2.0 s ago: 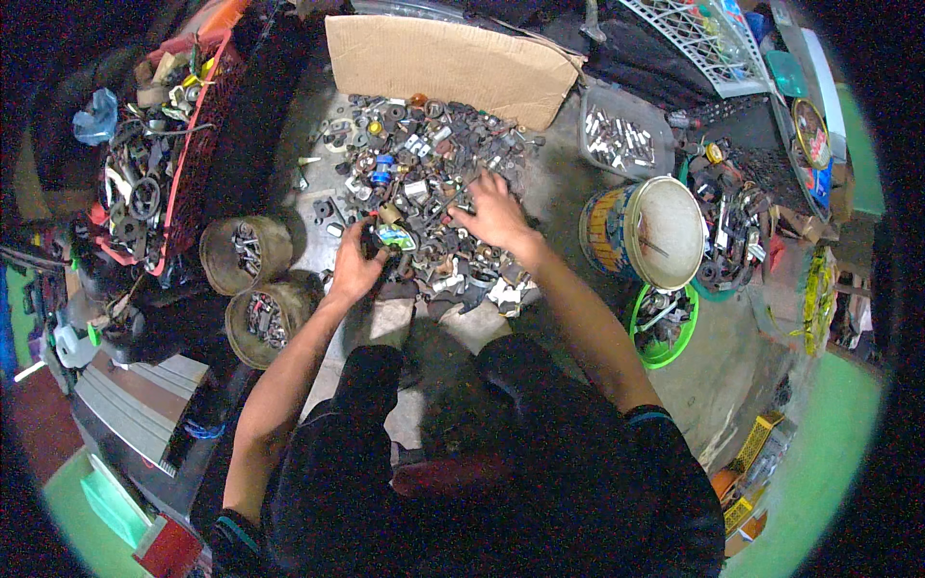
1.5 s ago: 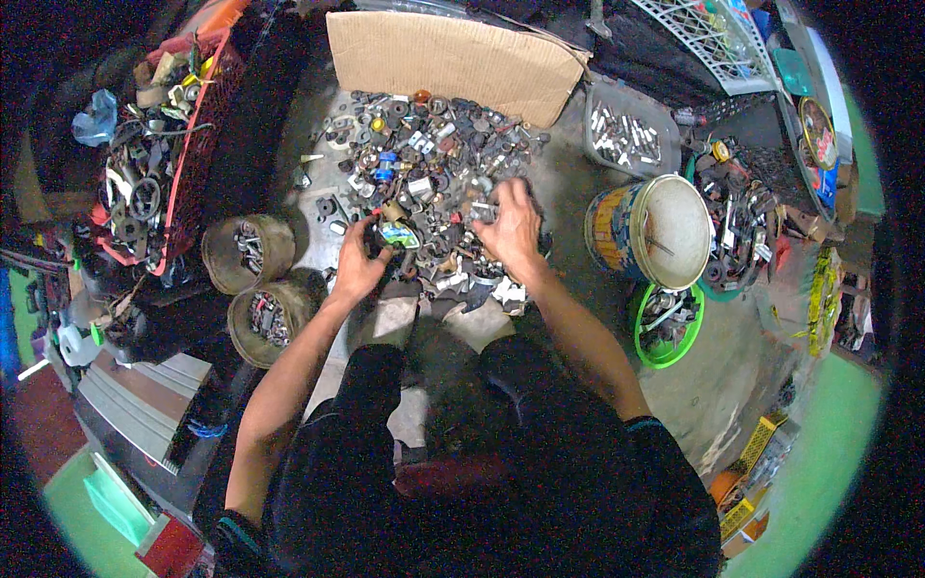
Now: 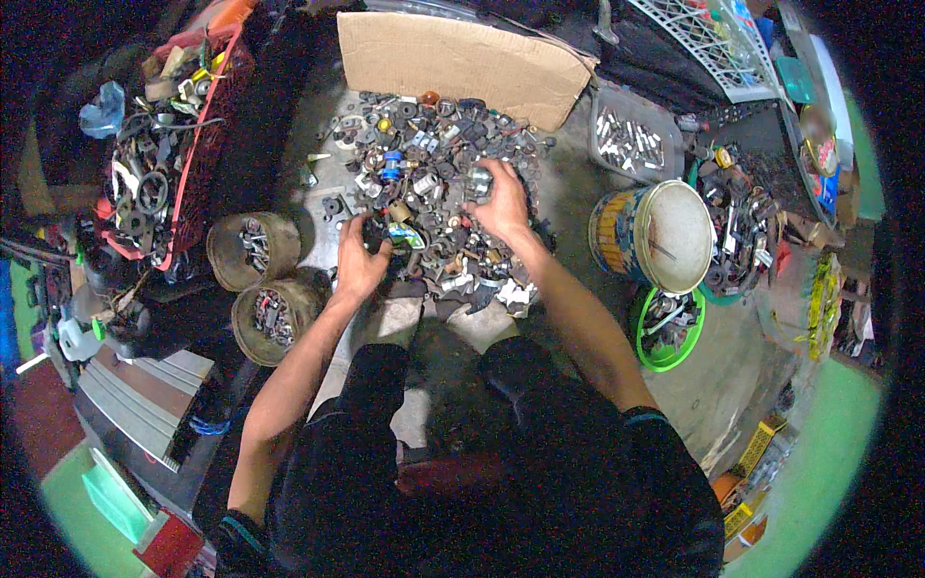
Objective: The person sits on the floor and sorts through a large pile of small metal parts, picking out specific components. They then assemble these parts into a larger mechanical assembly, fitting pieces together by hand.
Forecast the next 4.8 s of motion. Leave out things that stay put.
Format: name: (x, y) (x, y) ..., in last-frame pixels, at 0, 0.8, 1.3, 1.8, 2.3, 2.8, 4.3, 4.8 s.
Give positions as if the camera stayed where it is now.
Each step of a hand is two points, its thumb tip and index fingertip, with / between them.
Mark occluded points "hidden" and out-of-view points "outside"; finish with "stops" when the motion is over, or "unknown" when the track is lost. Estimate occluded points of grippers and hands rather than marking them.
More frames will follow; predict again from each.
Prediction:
bunch of small metal parts: (376, 236) (415, 233) (424, 236) (419, 245) (424, 257) (426, 254) (385, 270) (294, 305)
left hand: (385, 242)/(371, 213) (384, 182)/(417, 191) (391, 196)/(427, 197) (388, 208)/(431, 204) (402, 222)/(433, 224) (392, 219)/(442, 214) (348, 249)/(395, 235) (258, 293)/(294, 274)
right hand: (470, 205)/(482, 163) (447, 260)/(430, 207) (466, 249)/(462, 211) (482, 218)/(475, 198) (453, 241)/(447, 227) (483, 211)/(477, 202) (493, 266)/(489, 253) (428, 258)/(428, 243)

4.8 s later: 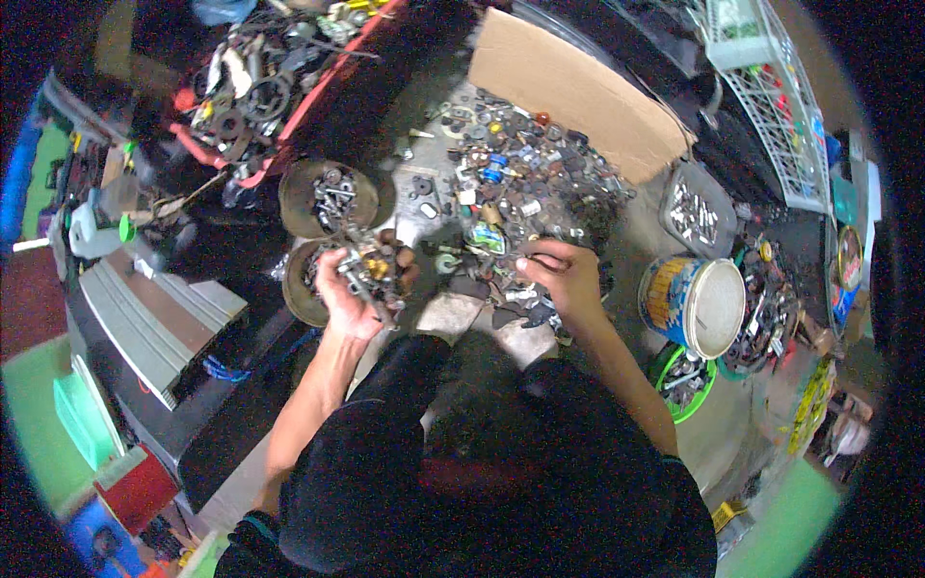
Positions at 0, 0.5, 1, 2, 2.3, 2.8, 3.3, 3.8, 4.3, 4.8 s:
bunch of small metal parts: (376, 272) (268, 339) (187, 343) (140, 518) (220, 510) (251, 518) (269, 516) (291, 520) (286, 533) (272, 535)
long thin metal rod: hidden hidden hidden hidden hidden (282, 422) (282, 439) (276, 382) (310, 366) (293, 424)
left hand: (340, 247)/(385, 240) (231, 339)/(264, 306) (152, 344)/(176, 302) (90, 483)/(99, 508) (157, 478)/(197, 487) (191, 484)/(240, 499) (208, 484)/(262, 491) (227, 488)/(270, 486) (250, 508)/(267, 513) (218, 506)/(245, 502)
right hand: (521, 266)/(522, 252) (356, 283)/(352, 267) (368, 242)/(350, 219) (124, 545)/(106, 524) (159, 552)/(137, 535) (201, 533)/(188, 503) (206, 513)/(191, 495) (163, 436)/(159, 413) (167, 384)/(159, 344) (253, 557)/(234, 527)

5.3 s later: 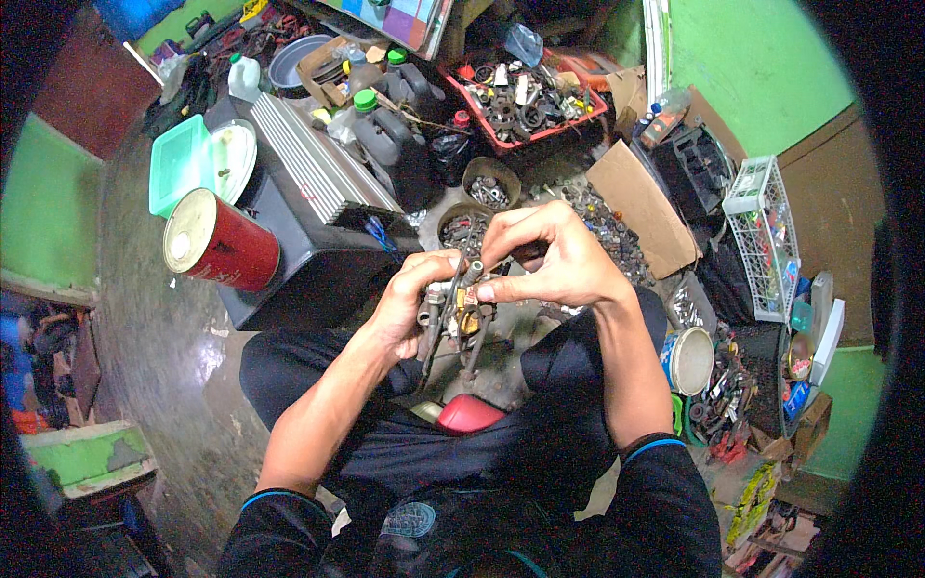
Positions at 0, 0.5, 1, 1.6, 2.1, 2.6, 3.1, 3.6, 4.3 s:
bunch of small metal parts: (457, 308) (453, 312) (435, 272) (421, 261) (424, 265) (409, 264) (381, 251) (386, 257) (400, 261)
long thin metal rod: (488, 272) (483, 310) (476, 349) stops
long dark bolt: hidden hidden hidden hidden (445, 280) (429, 272) (404, 228) (412, 233) (433, 239)
left hand: (450, 259)/(472, 269) (443, 259)/(464, 270) (414, 228)/(448, 242) (395, 216)/(430, 231) (398, 215)/(441, 232) (382, 217)/(422, 232) (349, 208)/(385, 220) (355, 213)/(391, 220) (375, 211)/(414, 226)
right hand: (488, 304)/(484, 270) (493, 226)/(484, 222) (529, 126)/(518, 114) (544, 63)/(535, 48) (452, 251)/(442, 220) (493, 174)/(488, 164) (491, 209)/(489, 192) (460, 206)/(442, 176) (479, 211)/(461, 189)

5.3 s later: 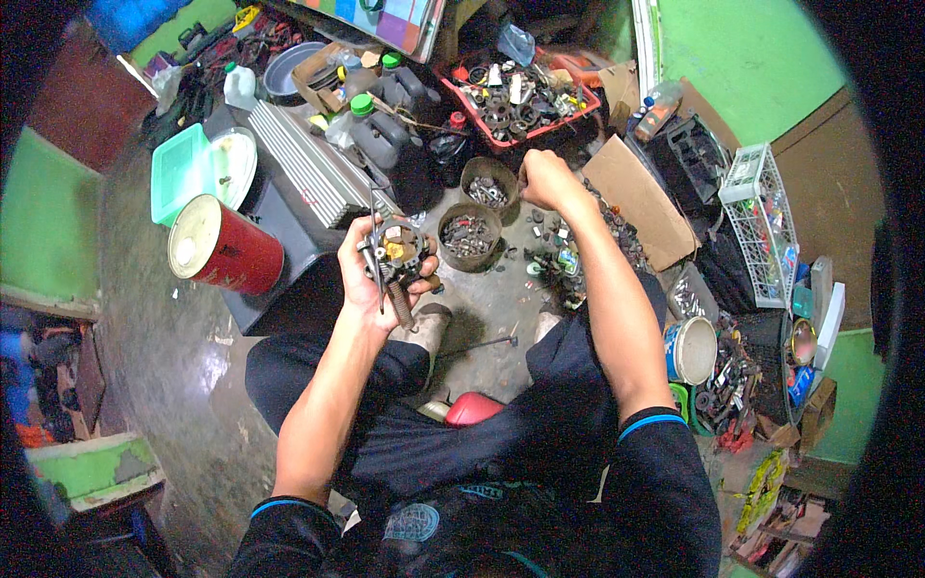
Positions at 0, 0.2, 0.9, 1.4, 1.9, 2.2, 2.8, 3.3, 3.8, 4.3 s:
bunch of small metal parts: (396, 256) (395, 254) (401, 256) (414, 260) (423, 265) (423, 263) (422, 262) (423, 259) (424, 260) (406, 258)
long dark bolt: (517, 195) (521, 214) hidden hidden hidden hidden hidden hidden hidden hidden
left hand: (368, 214)/(404, 224) (365, 215)/(401, 225) (372, 214)/(409, 227) (383, 215)/(428, 225) (397, 221)/(431, 228) (397, 217)/(436, 230) (395, 216)/(436, 232) (401, 215)/(435, 230) (405, 218)/(438, 236) (384, 213)/(417, 226)
right hand: (531, 186)/(528, 179) (528, 187)/(529, 179) (489, 178)/(489, 162) (439, 241)/(436, 224) (441, 242)/(445, 234) (442, 241)/(446, 234) (441, 238)/(443, 226) (450, 218)/(448, 216) (472, 180)/(469, 176) (505, 221)/(505, 203)

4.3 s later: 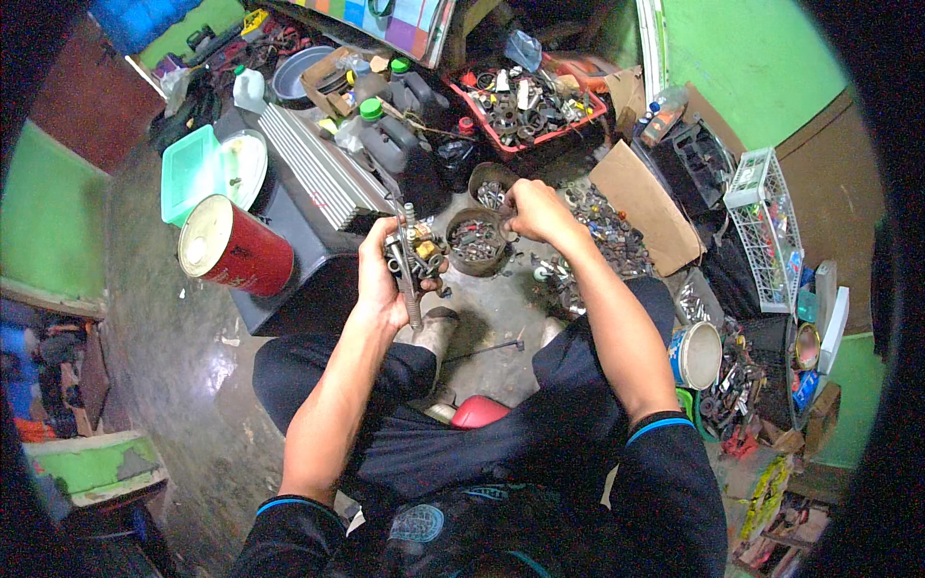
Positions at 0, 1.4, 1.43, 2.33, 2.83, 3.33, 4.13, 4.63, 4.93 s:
bunch of small metal parts: (416, 260) (426, 263) (426, 263) (435, 264) (439, 266) (440, 265) (432, 263) (430, 261) (424, 258)
left hand: (394, 216)/(427, 230) (406, 219)/(432, 232) (408, 219)/(433, 231) (417, 223)/(445, 238) (421, 228)/(450, 238) (426, 226)/(451, 242) (414, 222)/(447, 240) (410, 221)/(445, 234) (403, 220)/(437, 237)
right hand: (514, 225)/(513, 208) (436, 260)/(440, 232) (436, 260)/(441, 234) (454, 259)/(447, 234) (455, 251)/(451, 239) (479, 180)/(471, 179) (447, 248)/(446, 237) (497, 208)/(505, 201) (518, 189)/(512, 174)

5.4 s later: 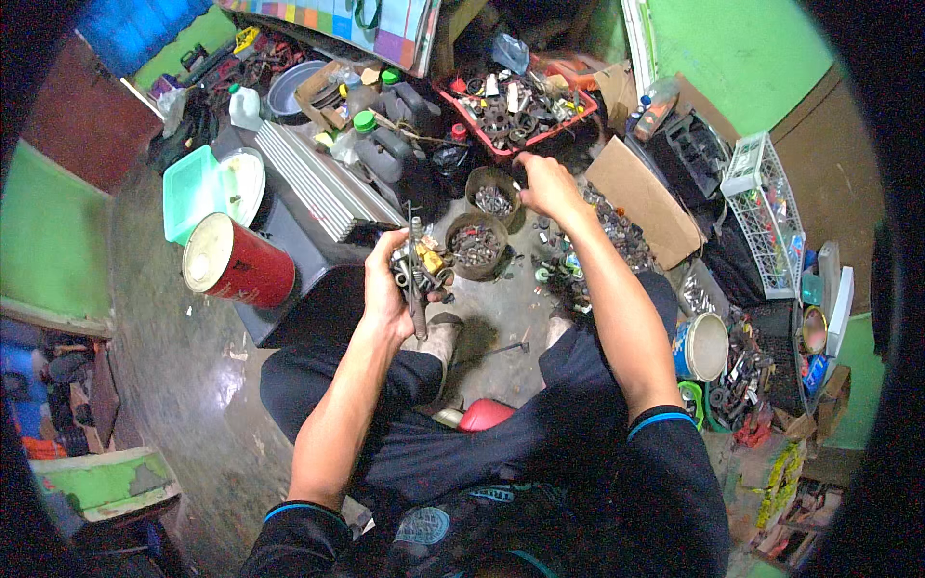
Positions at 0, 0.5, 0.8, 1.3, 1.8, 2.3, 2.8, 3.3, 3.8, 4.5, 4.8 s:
bunch of small metal parts: (422, 266) (424, 269) (422, 265) (420, 265) (430, 272) (430, 272) (430, 271) (434, 273) (438, 277) (438, 277) (431, 267)
left hand: (400, 229)/(434, 244) (403, 231)/(438, 245) (396, 229)/(428, 241) (393, 228)/(422, 237) (408, 234)/(433, 242) (406, 231)/(436, 241) (407, 231)/(437, 244) (411, 234)/(445, 244) (416, 238)/(446, 248) (419, 236)/(454, 250) (407, 227)/(451, 238)
right hand: (526, 194)/(521, 172) (462, 235)/(458, 214) (447, 269)/(444, 247) (429, 273)/(433, 226) (442, 254)/(441, 243) (471, 201)/(477, 198) (532, 216)/(536, 202) (478, 211)/(479, 194) (438, 247)/(437, 232) (437, 242)/(434, 228) (449, 263)/(435, 229)

